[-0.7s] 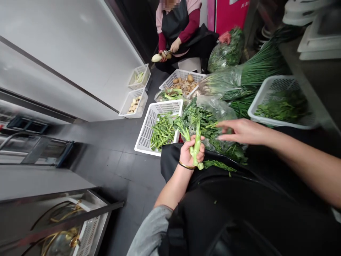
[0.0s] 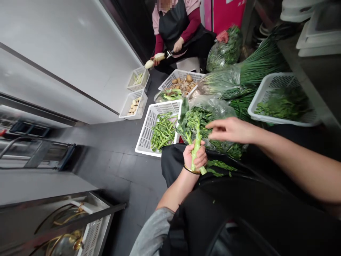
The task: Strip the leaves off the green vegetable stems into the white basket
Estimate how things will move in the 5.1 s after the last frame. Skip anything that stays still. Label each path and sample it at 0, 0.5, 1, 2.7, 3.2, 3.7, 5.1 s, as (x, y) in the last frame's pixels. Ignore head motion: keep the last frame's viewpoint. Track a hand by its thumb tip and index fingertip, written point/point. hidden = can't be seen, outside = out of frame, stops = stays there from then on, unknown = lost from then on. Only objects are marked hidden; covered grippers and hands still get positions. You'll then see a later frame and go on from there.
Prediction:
leafy green vegetable stems: (196, 141) (196, 142) (148, 132) hidden (200, 143) (191, 140) (160, 120)
large green leaf: hidden hidden (134, 122) (245, 167) (238, 139) (231, 113) hidden
left hand: (193, 143)/(202, 142) (194, 141)/(200, 142) (158, 131)/(158, 131) unknown
right hand: (208, 142)/(205, 137) (204, 142)/(209, 144) (236, 122)/(239, 117) (202, 145)/(204, 146) (198, 138)/(206, 142) (207, 136)/(213, 146) (261, 105)/(276, 102)

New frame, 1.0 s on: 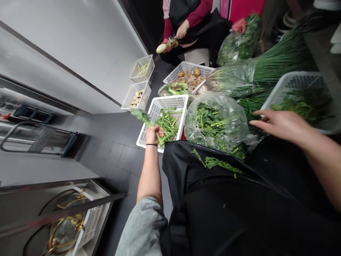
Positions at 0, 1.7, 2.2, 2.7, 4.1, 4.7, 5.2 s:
leafy green vegetable stems: (152, 127) hidden (208, 143) (198, 138) (165, 115) hidden hidden
leafy green vegetable stems: hidden hidden hidden hidden hidden (218, 127) (210, 119)
large green leaf: (139, 114) (257, 174) (253, 143) (249, 114) hidden hidden hidden
right hand: (249, 123)/(252, 118) (210, 145)/(211, 147) (207, 137)/(215, 143) (217, 136)/(222, 147) (280, 106)/(297, 104) (227, 127)/(225, 126) (209, 123)/(205, 118)

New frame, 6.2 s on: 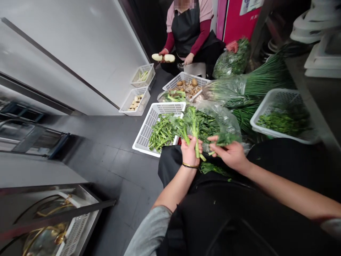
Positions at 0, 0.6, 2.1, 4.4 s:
leafy green vegetable stems: (192, 133) (191, 132) (199, 139) (164, 121)
left hand: (198, 138)/(193, 140) (197, 140)/(191, 136) (204, 142)/(205, 140) (170, 123)/(172, 122)
right hand: (210, 141)/(208, 136) (206, 142)/(206, 142) (204, 128)/(207, 131) (230, 126)/(229, 121)

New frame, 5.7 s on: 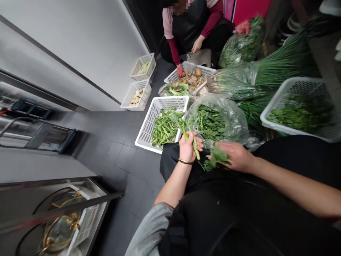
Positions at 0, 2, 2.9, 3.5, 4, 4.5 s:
leafy green vegetable stems: (188, 135) (207, 136) (166, 125) hidden hidden hidden
leafy green vegetable stems: hidden hidden hidden hidden (211, 123) (202, 121)
left hand: (195, 134)/(197, 135) (203, 139)/(206, 149) (163, 118)/(158, 115) (205, 132)/(205, 129) (205, 131)/(204, 128) (208, 124)/(206, 122)
right hand: (215, 151)/(219, 152) (211, 135)/(211, 142) (221, 131)/(220, 131) (202, 122)/(197, 116) (219, 114)/(214, 115) (207, 111)/(197, 112)

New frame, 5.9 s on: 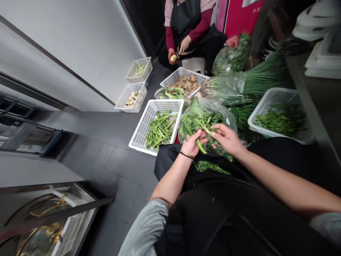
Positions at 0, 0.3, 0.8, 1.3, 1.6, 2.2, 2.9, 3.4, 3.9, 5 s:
leafy green vegetable stems: (199, 128) (193, 135) (198, 139) (203, 141) (205, 142) (204, 141) (172, 132) (196, 137) (194, 135) (200, 140)
left hand: (203, 130)/(204, 130) (200, 133)/(203, 133) (200, 134)/(202, 140) (206, 138)/(205, 146) (209, 141)/(208, 149) (205, 141)/(205, 140) (177, 129)/(176, 128) (203, 143)/(205, 143) (200, 135)/(199, 137) (204, 137)/(201, 141)
right hand: (208, 135)/(206, 131) (219, 156)/(217, 149) (213, 151)/(210, 149) (219, 153)/(224, 155) (220, 150)/(223, 149) (208, 143)/(212, 146) (222, 148)/(227, 152) (198, 134)/(202, 137) (210, 161)/(201, 158) (205, 159)/(212, 161)

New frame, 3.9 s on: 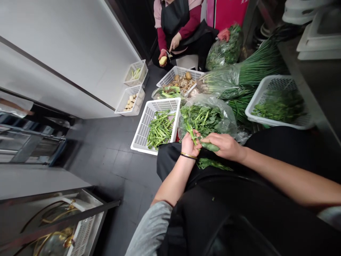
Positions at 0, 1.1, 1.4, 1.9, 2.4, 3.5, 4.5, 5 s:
leafy green vegetable stems: (191, 131) (196, 135) (201, 136) (203, 137) (206, 134) (202, 135) (180, 131) (161, 119)
left hand: (197, 130)/(196, 133) (201, 131)/(199, 136) (202, 133)/(201, 138) (200, 134)/(206, 140) (210, 139)/(209, 139) (203, 133)/(206, 138) (183, 124)/(182, 127) (200, 128)/(199, 125)
right hand: (207, 154)/(199, 152) (204, 153)/(211, 154) (202, 139)/(208, 143) (204, 136)/(210, 140) (213, 137)/(216, 134) (206, 134)/(217, 139) (225, 119)/(229, 119) (210, 118)/(202, 113)

